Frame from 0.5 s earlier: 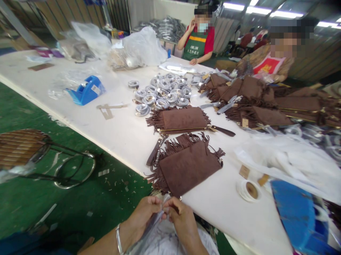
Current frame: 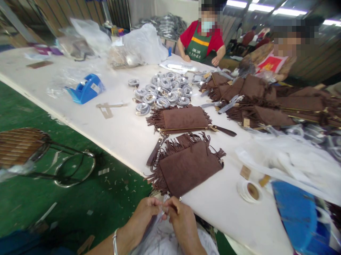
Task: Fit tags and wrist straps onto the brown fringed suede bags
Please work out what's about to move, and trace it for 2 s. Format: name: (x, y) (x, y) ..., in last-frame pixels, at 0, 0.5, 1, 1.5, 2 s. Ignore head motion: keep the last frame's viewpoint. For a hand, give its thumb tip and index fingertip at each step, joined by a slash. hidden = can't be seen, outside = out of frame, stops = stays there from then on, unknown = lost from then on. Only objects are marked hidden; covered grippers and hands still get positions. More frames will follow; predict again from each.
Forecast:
clear plastic strap sleeve: (157, 218) (160, 218) (164, 213) (167, 206) (168, 205)
right hand: (168, 208)/(165, 211) (171, 211)/(169, 210) (173, 212)/(171, 209) (170, 211)/(170, 208) (168, 213)/(167, 212)

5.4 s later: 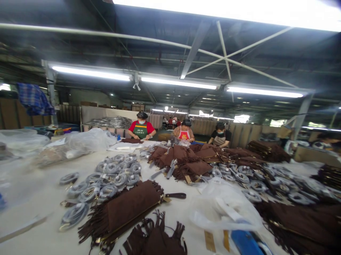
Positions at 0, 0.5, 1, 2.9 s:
brown fringed suede bag: (157, 242) (157, 242) (157, 242) outside

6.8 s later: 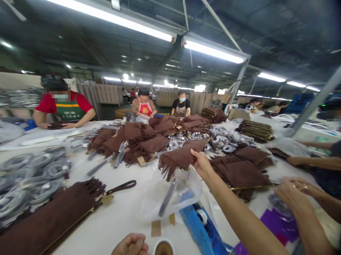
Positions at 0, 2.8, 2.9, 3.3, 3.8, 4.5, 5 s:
brown fringed suede bag: (184, 156) hidden hidden (207, 150) (143, 178) outside outside
clear plastic strap sleeve: (168, 197) hidden hidden (214, 144) (171, 157) hidden hidden

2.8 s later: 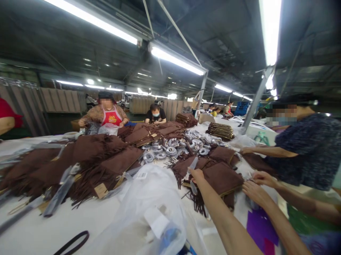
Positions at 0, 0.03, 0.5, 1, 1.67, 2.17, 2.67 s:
clear plastic strap sleeve: hidden hidden (191, 152) (102, 234) hidden hidden hidden

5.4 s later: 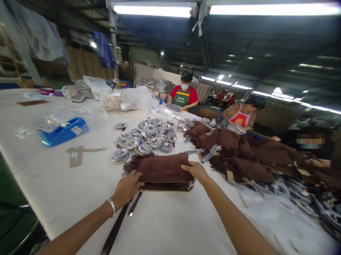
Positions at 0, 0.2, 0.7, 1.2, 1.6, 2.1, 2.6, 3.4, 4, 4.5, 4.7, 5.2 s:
brown fringed suede bag: (161, 169) (162, 171) (155, 246) (173, 248) outside outside (167, 243) (177, 242) (179, 245) stops
left hand: (140, 181)/(142, 175) (134, 167)/(131, 160) (150, 239)/(153, 228) (136, 237)/(160, 238) outside outside outside outside outside outside outside outside

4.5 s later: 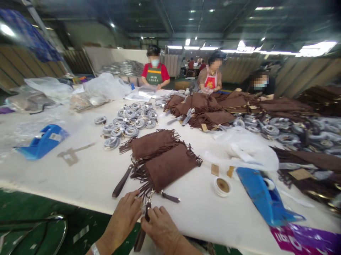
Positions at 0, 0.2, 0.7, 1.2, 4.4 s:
left hand: (140, 209)/(144, 202) (141, 213)/(144, 216) (138, 239)/(138, 247) (131, 223)/(132, 227) unknown
right hand: (145, 225)/(143, 219) (152, 215)/(148, 212) (153, 225)/(155, 206) (152, 225)/(153, 211) unknown

